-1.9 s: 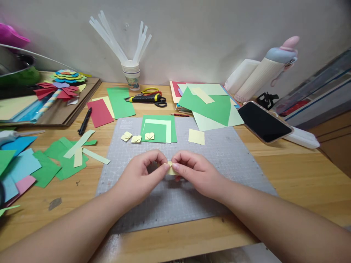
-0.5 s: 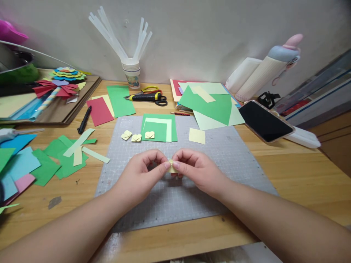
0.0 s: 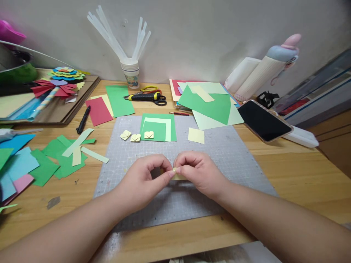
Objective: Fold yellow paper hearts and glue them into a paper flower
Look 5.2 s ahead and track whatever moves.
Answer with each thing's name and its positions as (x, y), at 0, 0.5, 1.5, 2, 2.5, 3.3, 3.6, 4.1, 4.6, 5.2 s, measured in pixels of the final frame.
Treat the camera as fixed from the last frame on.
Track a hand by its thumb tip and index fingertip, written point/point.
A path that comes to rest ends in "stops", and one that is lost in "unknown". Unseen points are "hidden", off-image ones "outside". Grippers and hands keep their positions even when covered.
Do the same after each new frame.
folded pale yellow paper: (176, 174) (171, 166) (174, 167) (172, 164) (171, 165) (172, 167) (171, 168) (175, 173) (172, 164) (175, 164)
left hand: (176, 170)/(170, 179) (170, 161)/(166, 167) (174, 164)/(170, 169) (173, 160)/(170, 164) (174, 161)/(170, 163) (172, 163)/(168, 168) (174, 163)/(166, 169) (176, 169)/(170, 175) (173, 165)/(165, 172) (177, 167)/(169, 172)
right hand: (176, 170)/(180, 175) (172, 163)/(176, 169) (171, 163)/(176, 168) (172, 161)/(178, 170) (173, 162)/(175, 171) (173, 165)/(177, 175) (172, 168)/(176, 177) (172, 165)/(177, 171) (169, 167)/(176, 174) (170, 168)/(174, 173)

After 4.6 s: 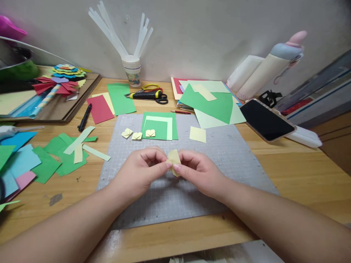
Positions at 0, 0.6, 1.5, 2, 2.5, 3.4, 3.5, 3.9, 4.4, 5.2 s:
folded pale yellow paper: (174, 162) (177, 162) (181, 159) (180, 160) (181, 161) (181, 163) (181, 163) (181, 164) (180, 164) (176, 170)
left hand: (174, 163)/(167, 170) (179, 165)/(171, 171) (178, 164)/(176, 164) (178, 162)/(174, 166) (179, 163)/(175, 166) (178, 164)/(175, 167) (178, 164)/(175, 167) (179, 166)/(171, 171) (179, 166)/(172, 172) (173, 173)/(168, 177)
right hand: (172, 166)/(178, 173) (172, 166)/(176, 171) (176, 159)/(183, 170) (176, 162)/(182, 172) (177, 162)/(187, 173) (177, 164)/(186, 176) (177, 164)/(186, 176) (176, 166)/(184, 176) (175, 168)/(178, 176) (174, 173)/(184, 183)

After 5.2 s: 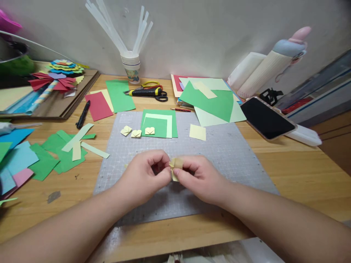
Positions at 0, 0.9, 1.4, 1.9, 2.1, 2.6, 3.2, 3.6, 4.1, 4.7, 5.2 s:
folded pale yellow paper: (175, 168) (179, 163) (180, 161) (180, 163) (181, 162) (180, 164) (179, 167) stops
left hand: (172, 171)/(167, 175) (171, 163)/(171, 169) (177, 161)/(173, 166) (177, 163)/(171, 168) (176, 160)/(170, 170) (176, 164)/(170, 174) (178, 167)/(169, 177) (177, 166)/(171, 169) (176, 163)/(171, 167) (176, 162)/(171, 168) (178, 167)/(174, 169)
right hand: (173, 171)/(183, 181) (175, 166)/(180, 173) (174, 164)/(178, 170) (175, 166)/(181, 173) (174, 166)/(178, 170) (174, 168)/(178, 173) (174, 164)/(182, 173) (172, 166)/(181, 174) (170, 166)/(179, 171) (173, 167)/(181, 170) (174, 168)/(184, 172)

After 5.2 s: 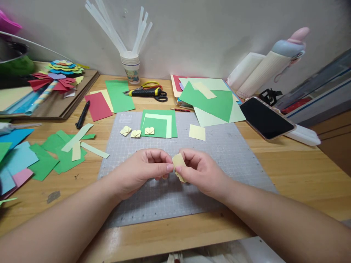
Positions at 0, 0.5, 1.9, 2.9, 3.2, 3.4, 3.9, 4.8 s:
left hand: (177, 167)/(173, 169) (177, 168)/(173, 171) (177, 167)/(171, 165) (169, 162)/(171, 165) (171, 163)/(170, 165) (169, 164)/(171, 168) (170, 165)/(172, 170) (174, 166)/(169, 166)
right hand: (173, 167)/(183, 172) (173, 168)/(183, 172) (173, 165)/(182, 170) (171, 162)/(175, 168) (172, 162)/(177, 169) (172, 163)/(177, 170) (173, 165)/(179, 171) (171, 165)/(181, 173)

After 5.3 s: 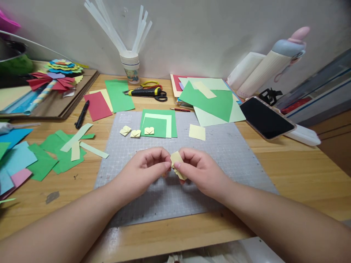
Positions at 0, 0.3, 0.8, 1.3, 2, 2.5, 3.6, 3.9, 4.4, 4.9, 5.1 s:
folded pale yellow paper: (178, 165) (177, 167) (177, 168) (177, 170) (179, 165) (179, 167) (177, 171) (172, 175) (173, 173) (175, 171) (176, 168)
left hand: (175, 163)/(171, 170) (174, 165)/(168, 173) (175, 164)/(169, 172) (174, 168)/(169, 174) (174, 160)/(172, 166) (178, 164)/(173, 166) (178, 162)/(168, 177) (178, 170)/(164, 178) (177, 166)/(163, 180) stops
right hand: (172, 163)/(179, 171) (171, 165)/(179, 173) (172, 165)/(178, 175) (172, 167)/(179, 177) (174, 162)/(179, 173) (174, 163)/(181, 174) (171, 167)/(176, 179) (172, 169)/(176, 179) (170, 170)/(179, 178) (173, 165)/(181, 176) (175, 164)/(183, 174)

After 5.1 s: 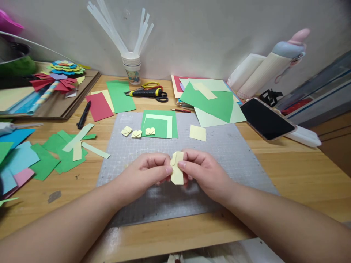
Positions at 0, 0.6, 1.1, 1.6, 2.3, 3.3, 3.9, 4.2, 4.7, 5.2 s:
folded pale yellow paper: (177, 168) (180, 162) (174, 159) (173, 162) (173, 164) (174, 162) (178, 161) (171, 153) (176, 157) (177, 157)
left hand: (175, 168)/(163, 181) (170, 161)/(170, 161) (173, 159)/(165, 162) (175, 164)/(169, 166) (175, 160)/(172, 165) (170, 163)/(173, 168) (166, 162)/(175, 162) (163, 163)/(172, 161) (170, 160)/(170, 158) (178, 161)/(170, 162)
right hand: (176, 164)/(184, 174) (179, 160)/(184, 172) (182, 149)/(180, 154) (173, 162)/(176, 164) (173, 162)/(177, 164) (176, 163)/(179, 166) (182, 148)/(180, 166) (184, 144)/(183, 164) (176, 153)/(178, 168) (178, 155)/(180, 171)

